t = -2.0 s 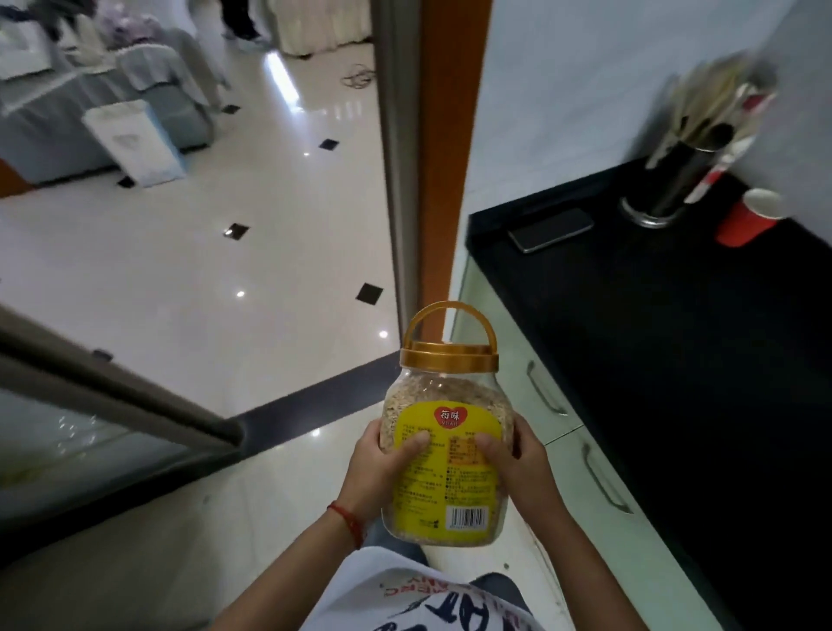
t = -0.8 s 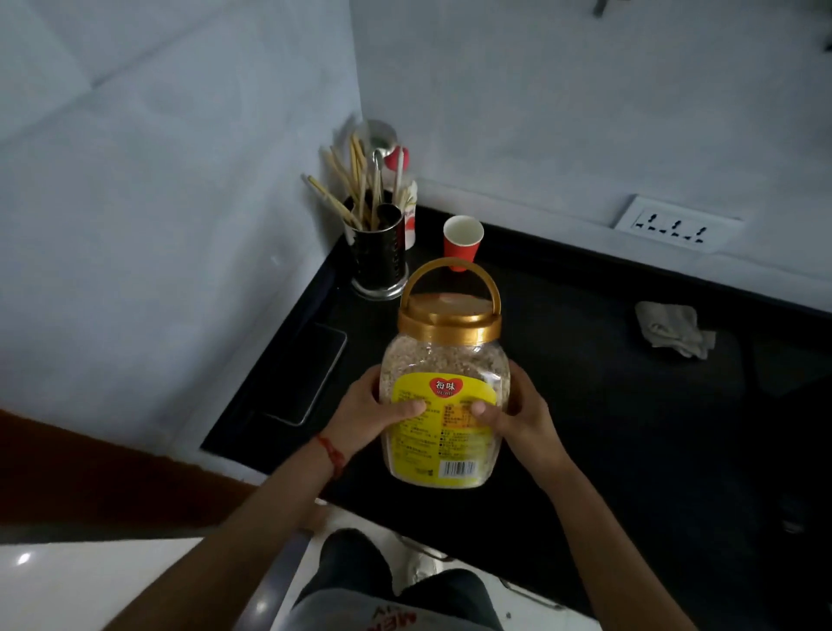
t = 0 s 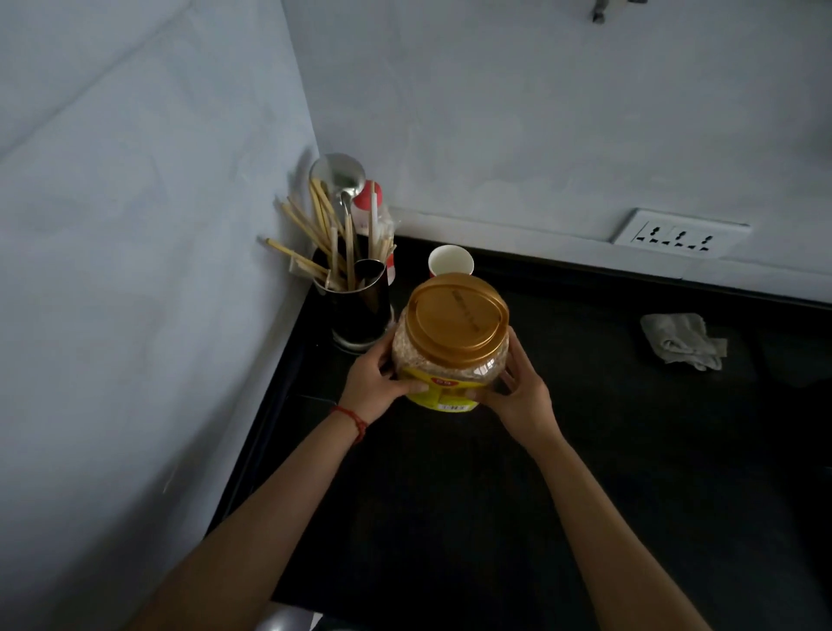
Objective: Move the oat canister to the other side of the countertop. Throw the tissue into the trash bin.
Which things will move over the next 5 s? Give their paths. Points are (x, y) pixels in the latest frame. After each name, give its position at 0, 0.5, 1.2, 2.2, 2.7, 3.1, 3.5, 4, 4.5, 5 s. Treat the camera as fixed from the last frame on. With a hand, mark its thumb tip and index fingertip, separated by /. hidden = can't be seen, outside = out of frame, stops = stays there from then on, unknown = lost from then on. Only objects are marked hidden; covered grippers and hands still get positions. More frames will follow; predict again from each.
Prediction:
oat canister with yellow label and gold lid: (451, 346) (451, 302) (447, 297) hidden hidden hidden hidden hidden hidden hidden
left hand: (428, 388)/(405, 326) (434, 342)/(406, 301) (414, 385)/(411, 379) outside outside outside outside outside outside outside
right hand: (463, 391)/(502, 325) (466, 341)/(493, 289) (497, 433)/(513, 413) outside outside outside outside unknown

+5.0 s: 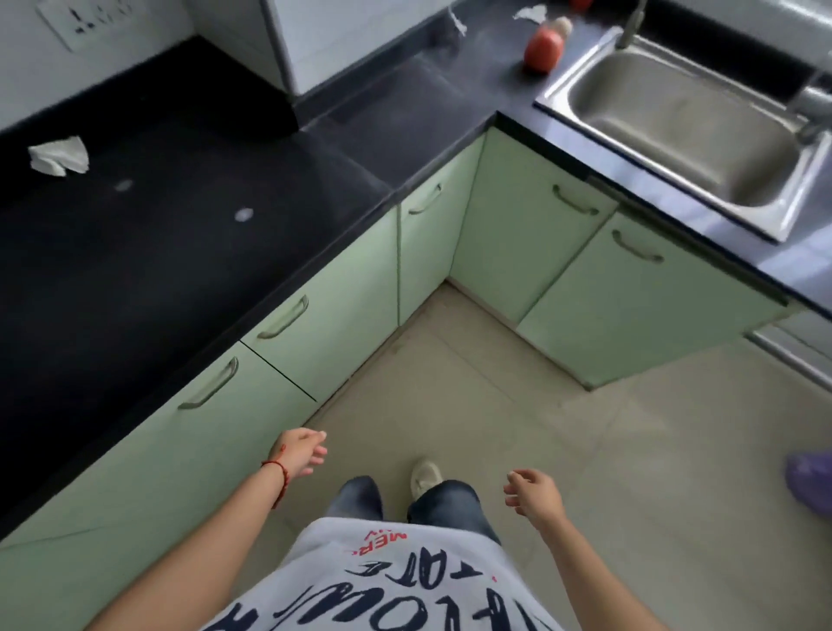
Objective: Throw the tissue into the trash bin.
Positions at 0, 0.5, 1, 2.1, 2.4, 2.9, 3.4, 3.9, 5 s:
crumpled white tissue: (60, 156) (60, 156) (60, 156) (42, 157) (51, 168) (126, 171) (406, 223) (669, 453) outside
left hand: (324, 432)/(326, 441) (262, 453)/(265, 456) (211, 327)/(212, 318) (161, 298)/(125, 290) (162, 299)/(124, 290) (152, 295)/(129, 296) (282, 238)/(287, 243) (520, 347)/(512, 350) outside
right hand: (510, 476)/(505, 479) (419, 342)/(416, 345) (304, 270)/(295, 272) (35, 156)/(42, 144) (53, 156)/(50, 154) (128, 166)/(123, 164) (404, 225)/(402, 216) (670, 461)/(666, 455) outside

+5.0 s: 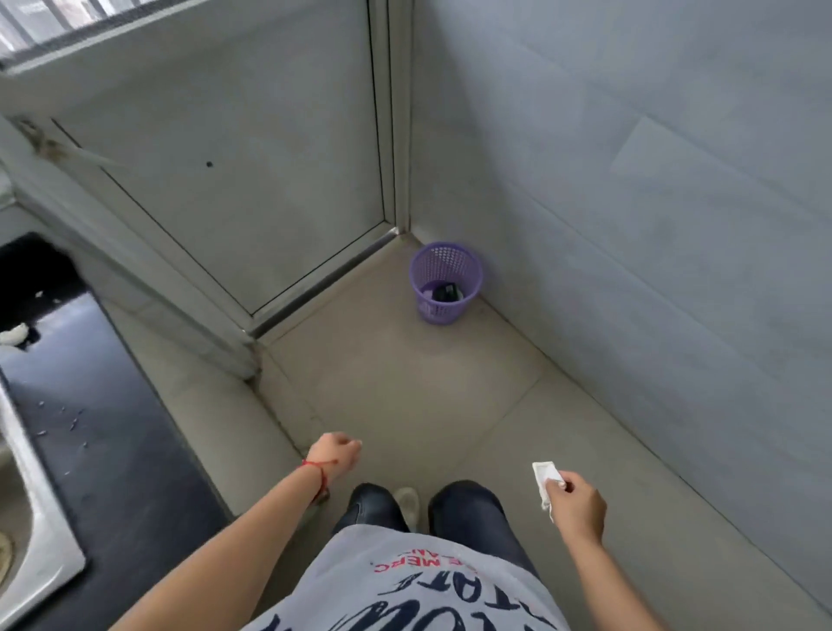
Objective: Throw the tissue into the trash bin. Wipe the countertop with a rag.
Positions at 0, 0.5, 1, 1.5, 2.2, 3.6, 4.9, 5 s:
crumpled white tissue: (547, 481) (540, 327) (487, 275) (466, 232) (426, 234) hidden hidden hidden
left hand: (357, 445)/(357, 459) (378, 333)/(385, 335) (395, 309)/(400, 313) (396, 299)/(402, 301) (375, 288)/(380, 291) outside outside outside
right hand: (554, 485)/(549, 485) (544, 342)/(537, 340) (491, 288)/(486, 287) (468, 236)/(468, 238) (478, 264)/(483, 266) (395, 505)/(396, 501) outside outside

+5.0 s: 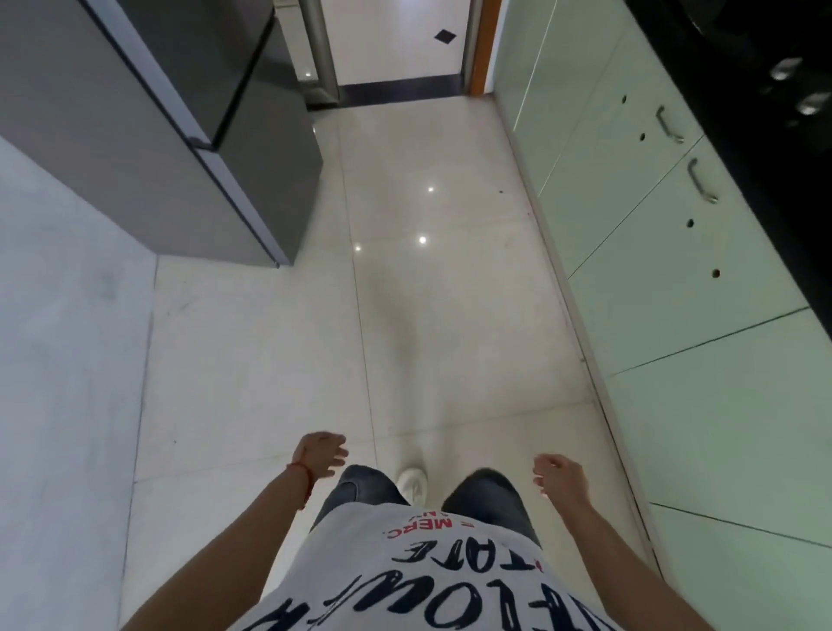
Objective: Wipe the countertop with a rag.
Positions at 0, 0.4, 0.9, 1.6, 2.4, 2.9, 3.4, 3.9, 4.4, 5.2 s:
left hand: (342, 440)/(348, 446) (376, 253)/(381, 252) (352, 161)/(355, 164) (394, 4)/(396, 10) outside outside outside outside outside outside
right hand: (536, 459)/(532, 463) (546, 319)/(543, 324) (490, 118)/(488, 120) (498, 62)/(495, 64) (557, 3)/(554, 0) outside outside outside outside outside

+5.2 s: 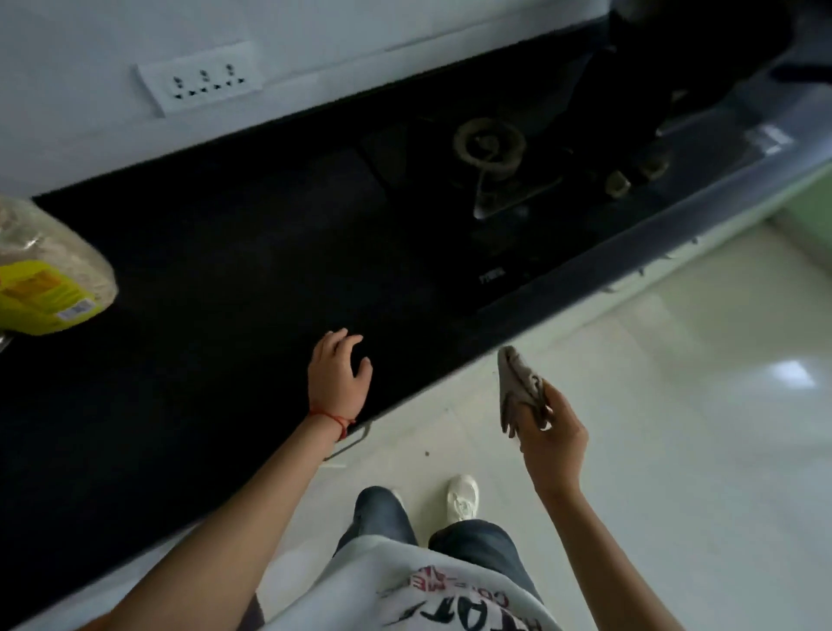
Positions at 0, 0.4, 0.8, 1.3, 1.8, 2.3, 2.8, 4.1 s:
gray cloth rag: (520, 389) (713, 576) outside outside outside outside outside outside
left hand: (364, 358)/(358, 338) (571, 431)/(577, 430) (640, 454)/(651, 464) (705, 380)/(719, 385) outside outside outside outside
right hand: (520, 404)/(526, 378) (722, 582)/(721, 565) outside outside outside outside outside outside

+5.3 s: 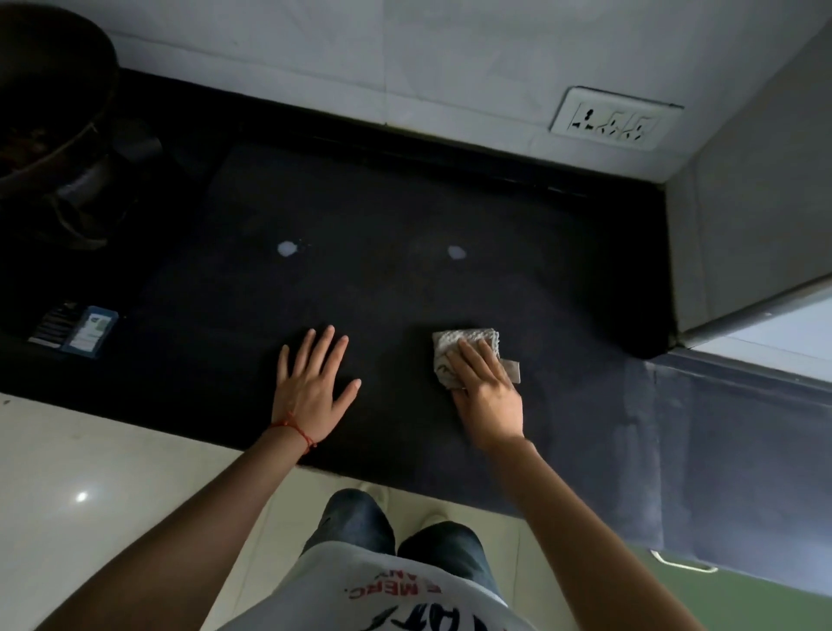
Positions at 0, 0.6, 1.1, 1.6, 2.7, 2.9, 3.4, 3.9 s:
gray cloth rag: (468, 355) (454, 285) (443, 279) (346, 305) (276, 238) (274, 265) (293, 272) (309, 334)
left hand: (356, 380)/(341, 344) (356, 380)/(340, 344) (337, 380)/(323, 347) (241, 370)/(232, 363) (245, 385)/(233, 355) (245, 384)/(234, 355) (244, 384)/(235, 357) (241, 401)/(223, 373)
right hand: (455, 395)/(448, 361) (444, 317)/(438, 287) (439, 305)/(428, 276) (346, 337)/(327, 317) (281, 258)/(259, 233) (287, 289)/(261, 274) (306, 298)/(280, 278) (329, 348)/(305, 339)

